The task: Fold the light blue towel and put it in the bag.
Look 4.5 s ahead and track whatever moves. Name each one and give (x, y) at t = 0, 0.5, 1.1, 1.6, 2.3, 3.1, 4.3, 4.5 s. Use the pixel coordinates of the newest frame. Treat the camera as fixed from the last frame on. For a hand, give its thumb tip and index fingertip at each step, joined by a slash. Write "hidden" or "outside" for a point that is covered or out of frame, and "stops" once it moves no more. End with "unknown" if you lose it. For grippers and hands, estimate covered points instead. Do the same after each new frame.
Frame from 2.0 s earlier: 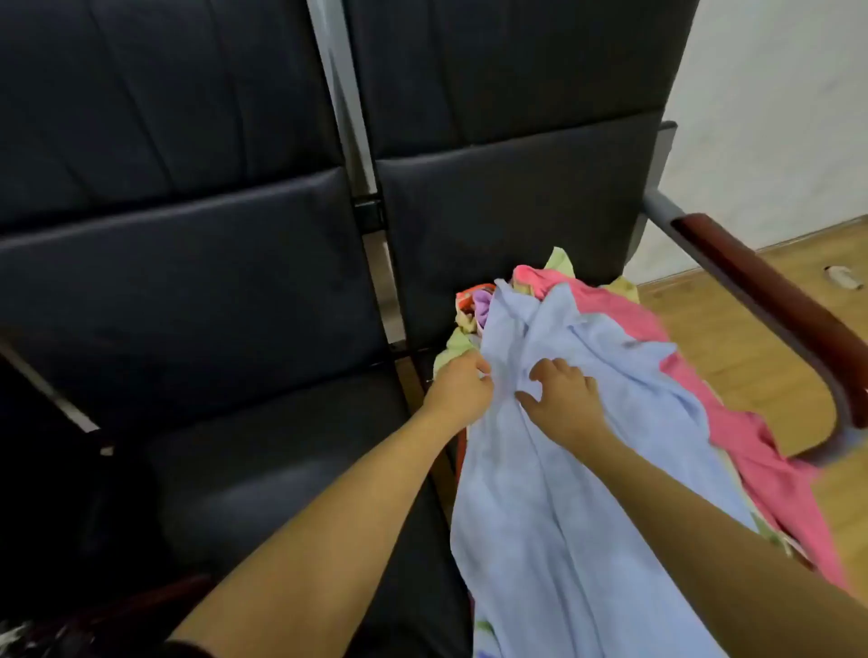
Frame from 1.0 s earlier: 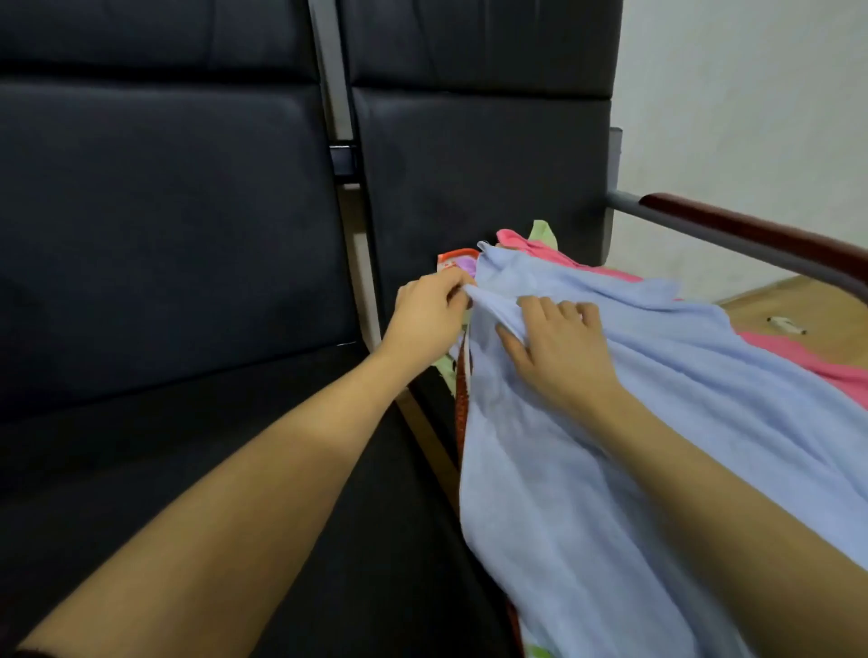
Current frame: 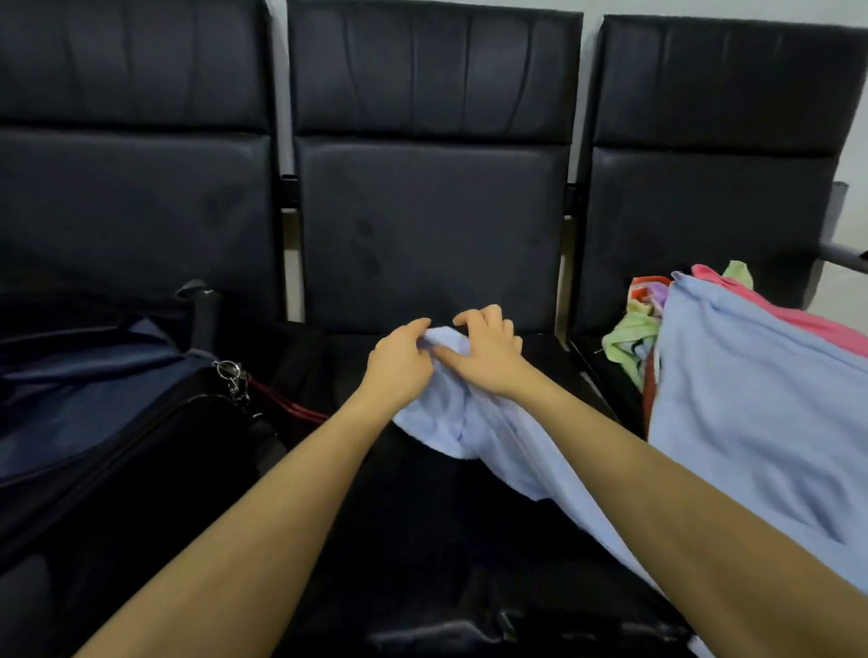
plain light blue towel: (522, 454) (550, 491) (503, 457) (524, 460) (542, 487) (559, 498) (513, 372) (469, 322)
left hand: (418, 345)/(426, 316) (505, 498)/(497, 476) (441, 441)/(444, 414) (432, 414)/(434, 397) (433, 376)/(445, 363) (467, 366)/(475, 369) (414, 180)/(413, 189) (372, 164)/(396, 139)
right hand: (434, 345)/(454, 322) (525, 485)/(512, 455) (494, 418)/(490, 397) (506, 406)/(524, 411) (514, 383)/(508, 369) (499, 386)/(502, 380) (530, 153)/(512, 159) (566, 132)/(547, 131)

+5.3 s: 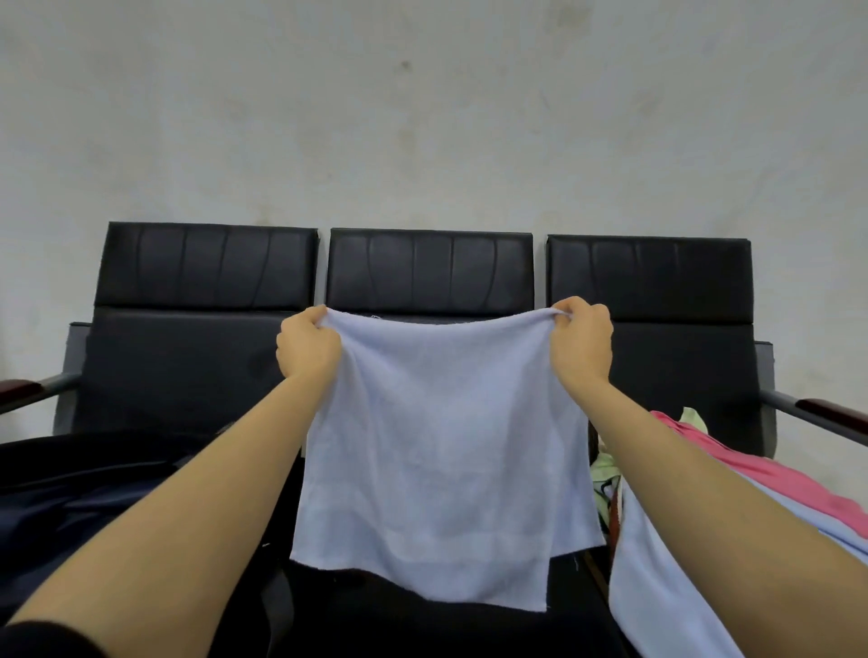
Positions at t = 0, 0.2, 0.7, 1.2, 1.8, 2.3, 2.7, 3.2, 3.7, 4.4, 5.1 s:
plain light blue towel: (445, 454) (442, 479) (435, 453) (442, 468) (443, 468) (457, 477) (447, 493) (445, 389) (455, 557) (450, 559) (444, 567)
left hand: (309, 344)/(317, 307) (316, 329)/(323, 313) (304, 331)/(300, 304) (299, 345)/(310, 336) (295, 346)/(312, 339) (318, 368)/(316, 343) (342, 389)/(348, 380) (339, 356)/(351, 351) (328, 505)/(334, 519) (351, 504)/(345, 491) (355, 562)/(353, 559)
right hand: (571, 316)/(557, 311) (566, 316)/(564, 310) (569, 335)/(567, 316) (578, 319)/(565, 319) (582, 339)/(572, 334) (591, 356)/(597, 332) (558, 374)/(547, 372) (551, 352)/(536, 345) (562, 482)/(554, 491) (525, 482)/(532, 485) (447, 552)/(450, 533)

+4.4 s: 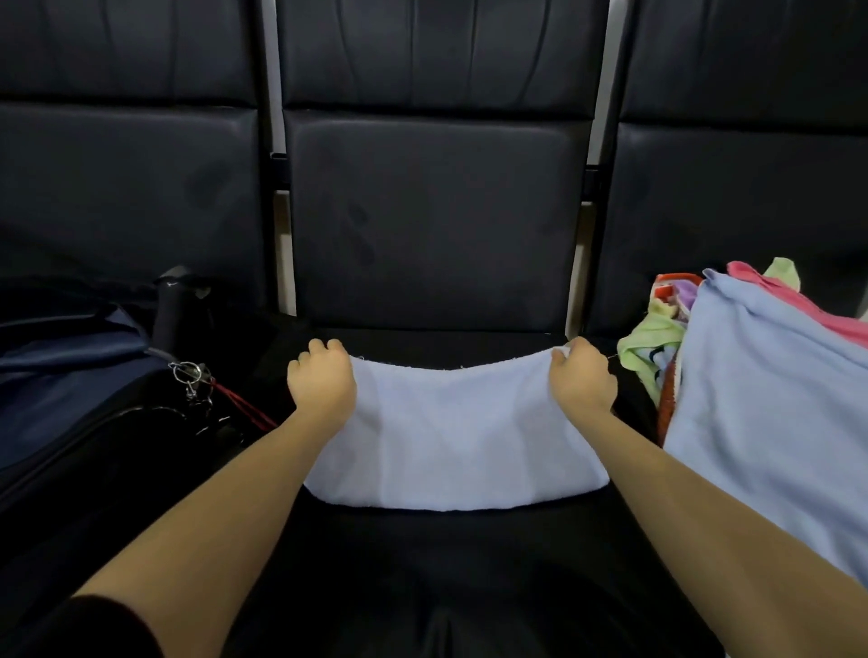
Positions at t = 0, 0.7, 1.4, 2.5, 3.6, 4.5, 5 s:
plain light blue towel: (457, 434) (449, 439) (482, 467) (483, 459) (235, 397) outside (7, 426)
left hand: (335, 372)/(327, 355) (345, 432)/(342, 429) (469, 388)/(468, 356) (469, 469)/(457, 411) (184, 350)/(190, 310) outside outside
right hand: (558, 350)/(566, 353) (454, 424)/(458, 402) (525, 427)/(518, 429) (535, 430)/(535, 389) (302, 305)/(344, 281) (48, 385)/(83, 363) (38, 422)/(41, 382)

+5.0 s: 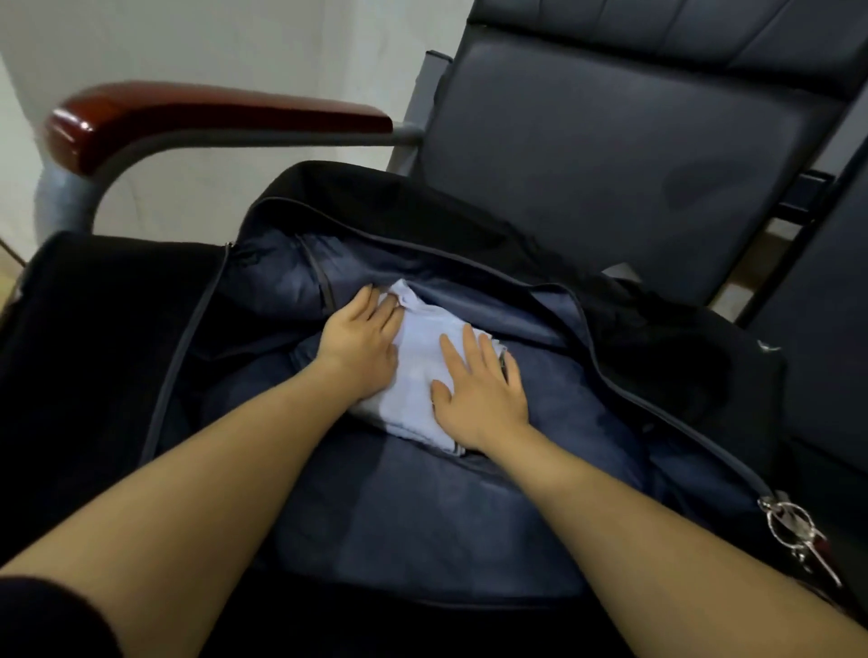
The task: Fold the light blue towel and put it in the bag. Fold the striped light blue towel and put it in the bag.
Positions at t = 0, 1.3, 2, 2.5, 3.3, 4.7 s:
plain light blue towel: (420, 369) (443, 380) stops
left hand: (396, 336)/(402, 292) (464, 301)/(466, 279) outside unknown
right hand: (433, 375)/(442, 331) (525, 339)/(542, 314) outside unknown

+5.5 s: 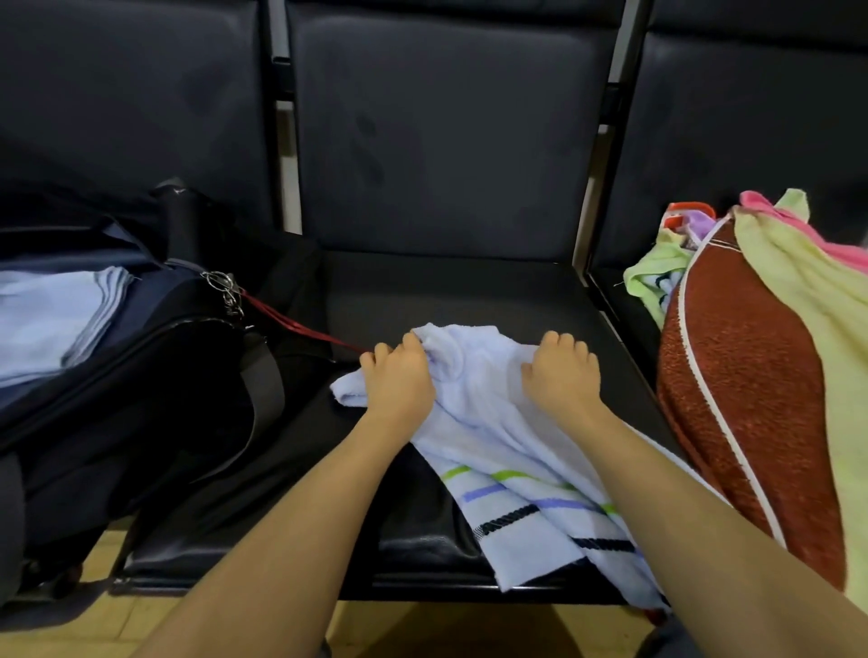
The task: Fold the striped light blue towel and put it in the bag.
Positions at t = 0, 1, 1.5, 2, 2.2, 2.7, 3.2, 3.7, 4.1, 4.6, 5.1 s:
striped light blue towel: (509, 441) (531, 441) (520, 445) (499, 414) (499, 401) (517, 398) (505, 226) (568, 235) (540, 270) (555, 208) (520, 150)
left hand: (408, 361)/(409, 343) (463, 326)/(467, 341) (424, 316)/(448, 295) (379, 282)/(391, 261) (372, 288)/(402, 267) (419, 268)/(409, 190) outside outside outside outside outside
right hand: (530, 357)/(546, 342) (518, 297)/(510, 276) (483, 327)/(508, 362) (536, 286)/(544, 305) (559, 290)/(573, 292) (560, 245)/(543, 234) (724, 40)/outside outside outside outside outside

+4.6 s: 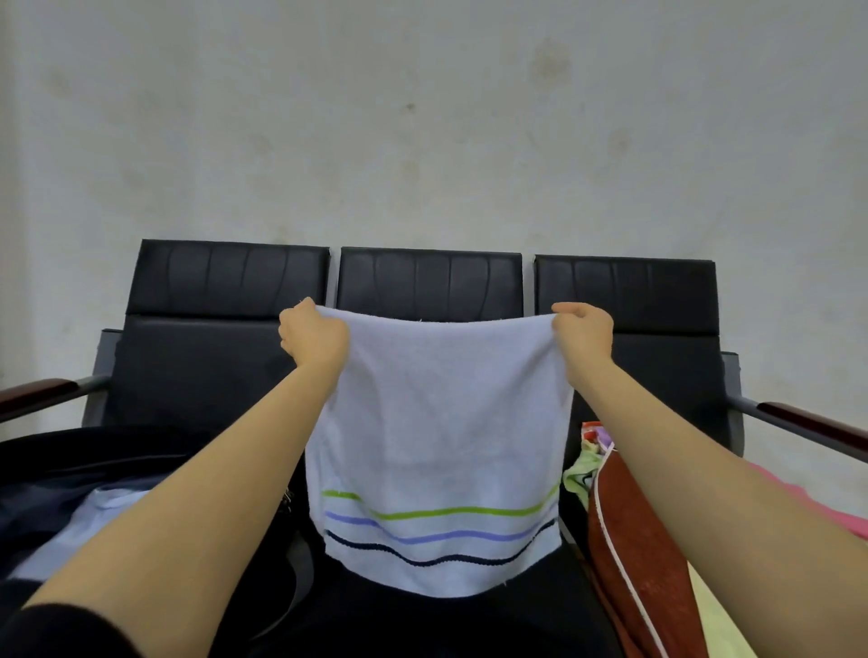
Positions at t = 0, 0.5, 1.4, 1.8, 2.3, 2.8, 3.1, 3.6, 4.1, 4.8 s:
striped light blue towel: (441, 450) (434, 434) (447, 461) (456, 418) (452, 476) (456, 533) (450, 524) (446, 531) (459, 551) (457, 563)
left hand: (317, 337)/(327, 326) (311, 322)/(327, 326) (354, 389)/(363, 375) (368, 356)/(375, 355) (358, 462)/(366, 460) (360, 493)/(361, 505) (359, 483)/(360, 479) (366, 503)/(362, 491) (374, 541)/(379, 518) (427, 507)/(428, 492)
right hand: (564, 326)/(555, 311) (559, 328)/(550, 326) (548, 385)/(534, 381) (536, 361)/(525, 353) (548, 450)/(537, 450) (537, 478)/(536, 489) (521, 464)/(520, 479) (475, 485)/(472, 468) (472, 540)/(474, 512) (481, 535)/(480, 535)

